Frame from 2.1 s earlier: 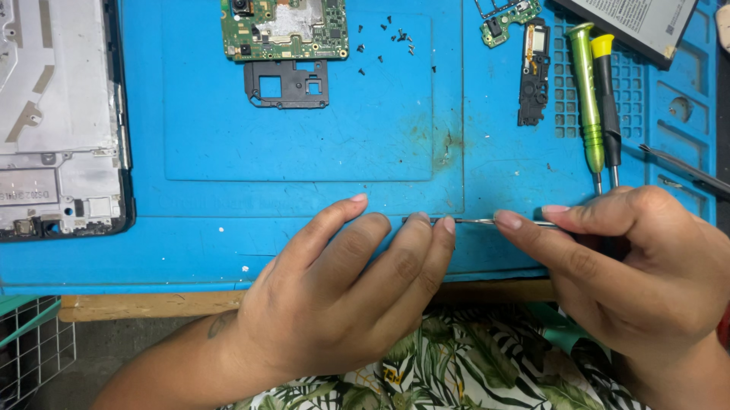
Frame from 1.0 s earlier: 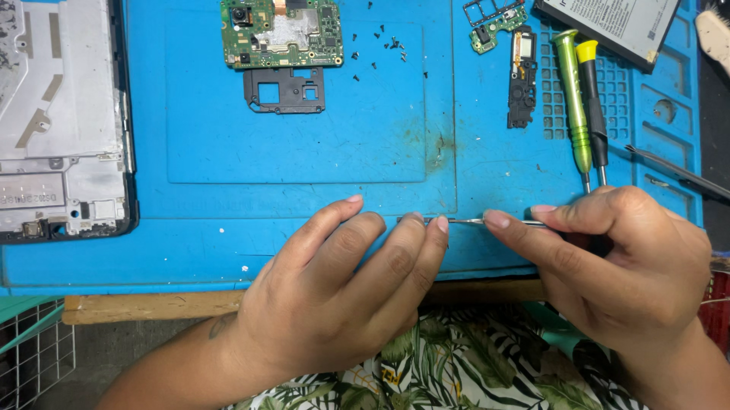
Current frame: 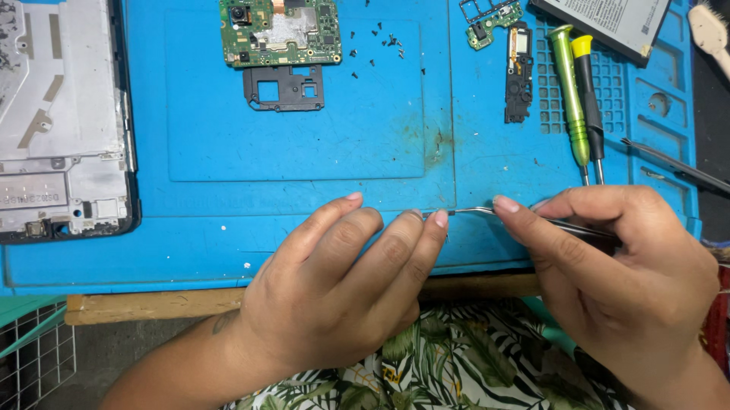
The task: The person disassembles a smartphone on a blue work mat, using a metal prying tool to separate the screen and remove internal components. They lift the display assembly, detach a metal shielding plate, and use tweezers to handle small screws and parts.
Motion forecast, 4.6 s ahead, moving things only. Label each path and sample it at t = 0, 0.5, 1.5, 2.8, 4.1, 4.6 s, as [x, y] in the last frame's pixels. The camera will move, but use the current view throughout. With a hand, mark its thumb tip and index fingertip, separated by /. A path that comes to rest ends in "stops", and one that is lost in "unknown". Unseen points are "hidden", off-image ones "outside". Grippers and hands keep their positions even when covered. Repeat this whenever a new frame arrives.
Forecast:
curved metal tweezers: [573, 228] [565, 233] [688, 142] stops
flat metal blade tool: [689, 170] [689, 170] hidden hidden hidden [560, 231]
right hand: [544, 230]/[511, 203] [554, 247]/[515, 214] [599, 171]/[595, 154] [499, 223]/[480, 196] [474, 217]/[477, 194] [474, 217]/[481, 194]

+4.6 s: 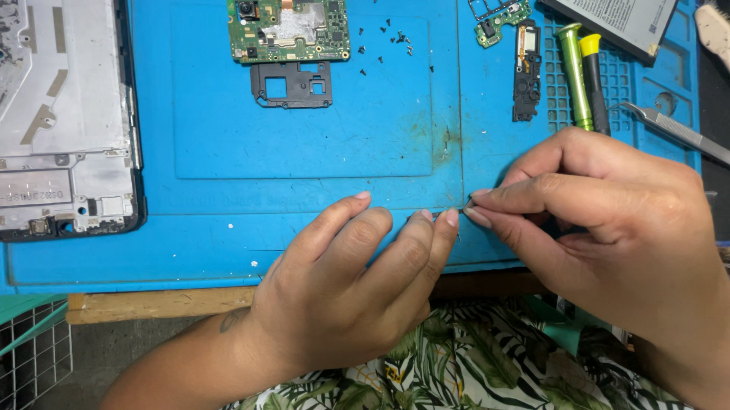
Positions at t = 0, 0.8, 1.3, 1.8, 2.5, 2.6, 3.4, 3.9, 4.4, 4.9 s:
flat metal blade tool: [570, 229] [647, 189] [623, 200] [603, 210] [607, 213] [607, 212] [609, 211] [611, 210] [552, 201] [556, 201]

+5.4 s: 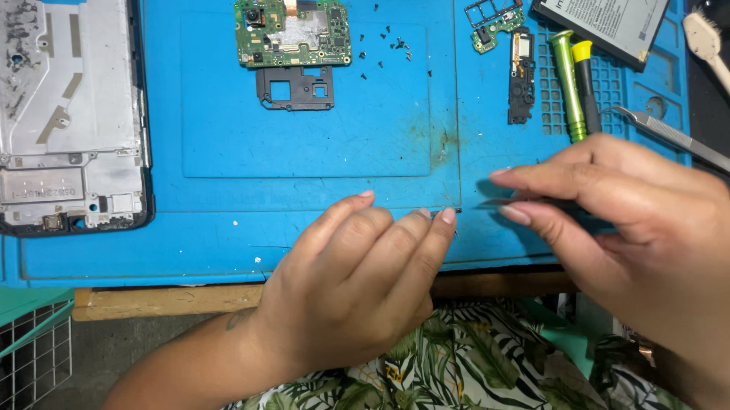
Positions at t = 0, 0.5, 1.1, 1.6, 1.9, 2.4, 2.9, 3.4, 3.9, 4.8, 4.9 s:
flat metal blade tool: [565, 208] [570, 229] [664, 209] [641, 220] [628, 226] [606, 235] [623, 217] [631, 238] [627, 248] [628, 255] [628, 256]
small black flex cable strip: [437, 212] [452, 222] [448, 232] [466, 244] [466, 242] [474, 244] [476, 247] [479, 267] [473, 284] [466, 289] [466, 289]
left hand: [420, 264]/[443, 214] [419, 254]/[436, 216] [441, 254]/[444, 229] [447, 262]/[450, 243] [443, 261]/[460, 238] [453, 261]/[462, 242] [450, 261]/[460, 245] [450, 269]/[454, 265] [446, 281]/[448, 280] [449, 282]/[448, 288] [448, 282]/[447, 287]
right hand: [508, 207]/[505, 171] [470, 238]/[478, 196] [490, 246]/[469, 224] [507, 253]/[542, 196] [540, 231]/[555, 194] [503, 227]/[512, 219] [487, 243]/[505, 219] [512, 292]/[499, 256] [514, 289]/[494, 278] [550, 281]/[499, 277] [547, 281]/[500, 277]

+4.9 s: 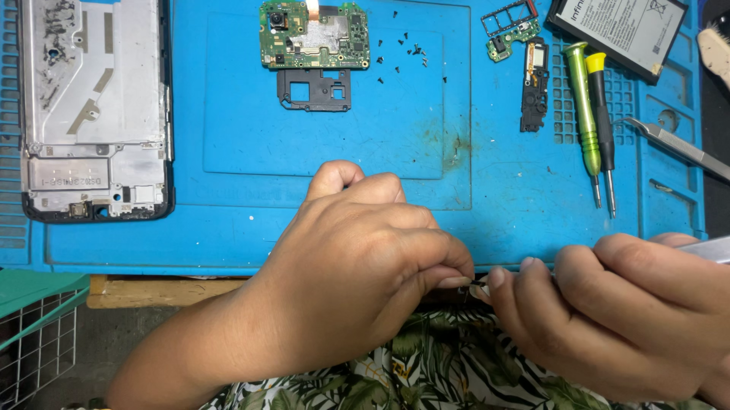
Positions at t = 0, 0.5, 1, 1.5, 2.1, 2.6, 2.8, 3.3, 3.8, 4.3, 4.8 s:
flat metal blade tool: [633, 260] hidden hidden hidden hidden [587, 236] [578, 244] stops
small black flex cable strip: [471, 286] [466, 290] [471, 242] [459, 241] [439, 234] stops
left hand: [454, 277]/[453, 282] [456, 280]/[454, 285] [453, 250]/[460, 239] [433, 244]/[464, 206] [435, 269]/[445, 237] [429, 277]/[446, 237] [430, 276]/[446, 237] [432, 274]/[449, 235] [436, 273]/[449, 235] stops
right hand: [552, 282]/[505, 277] [559, 257]/[534, 247] [560, 211]/[535, 170] [536, 209]/[545, 184] [543, 202]/[562, 171] [558, 255]/[506, 223] [521, 264]/[499, 235] [518, 279]/[493, 249] [517, 277]/[490, 248] [508, 271]/[487, 248] [517, 270]/[491, 246]

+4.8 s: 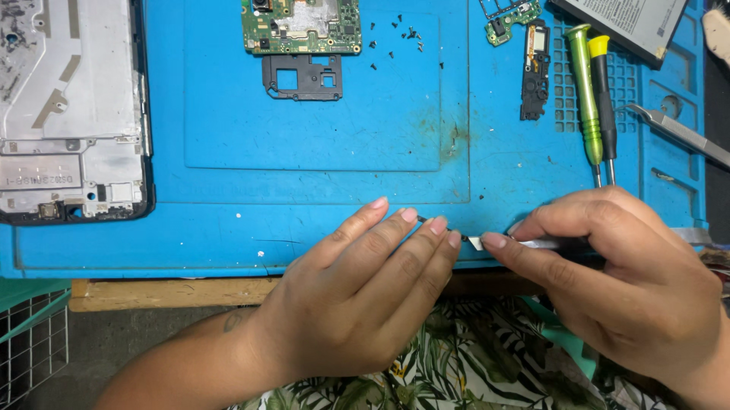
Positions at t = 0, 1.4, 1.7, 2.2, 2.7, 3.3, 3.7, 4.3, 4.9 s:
flat metal blade tool: [582, 241] [573, 241] [572, 240] [570, 241] [574, 244] [587, 237] [570, 243] [570, 237] [563, 238]
left hand: [439, 270]/[450, 233] [442, 266]/[450, 234] [440, 269]/[450, 235] [435, 267]/[448, 234] [433, 266]/[447, 233] [430, 264]/[437, 238] [434, 267]/[445, 233] [420, 264]/[431, 229] [428, 266]/[438, 226]
right hand: [520, 266]/[495, 242] [508, 266]/[484, 243] [511, 264]/[483, 242] [502, 265]/[479, 243] [501, 263]/[496, 248] [542, 248]/[502, 225] [518, 266]/[487, 235] [497, 267]/[474, 233] [495, 270]/[470, 234]

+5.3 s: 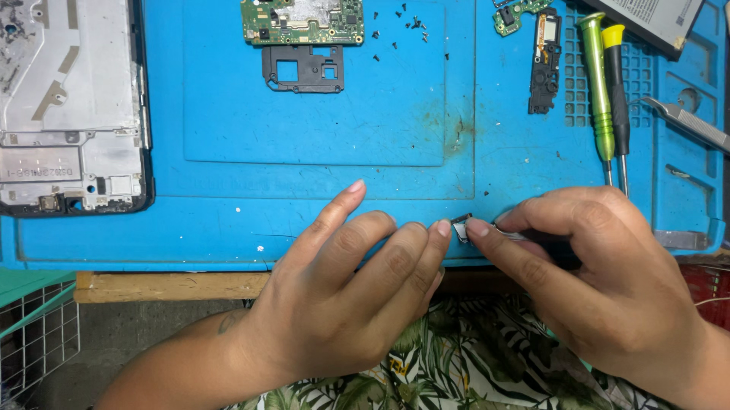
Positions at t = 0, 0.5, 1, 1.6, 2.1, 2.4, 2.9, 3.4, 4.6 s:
right hand: [506, 271]/[480, 231] [502, 268]/[478, 226] [495, 260]/[478, 221] [523, 266]/[482, 228] [510, 270]/[478, 226] [488, 259]/[474, 216] [478, 252]/[491, 223] [489, 253]/[500, 208] [497, 253]/[474, 225]

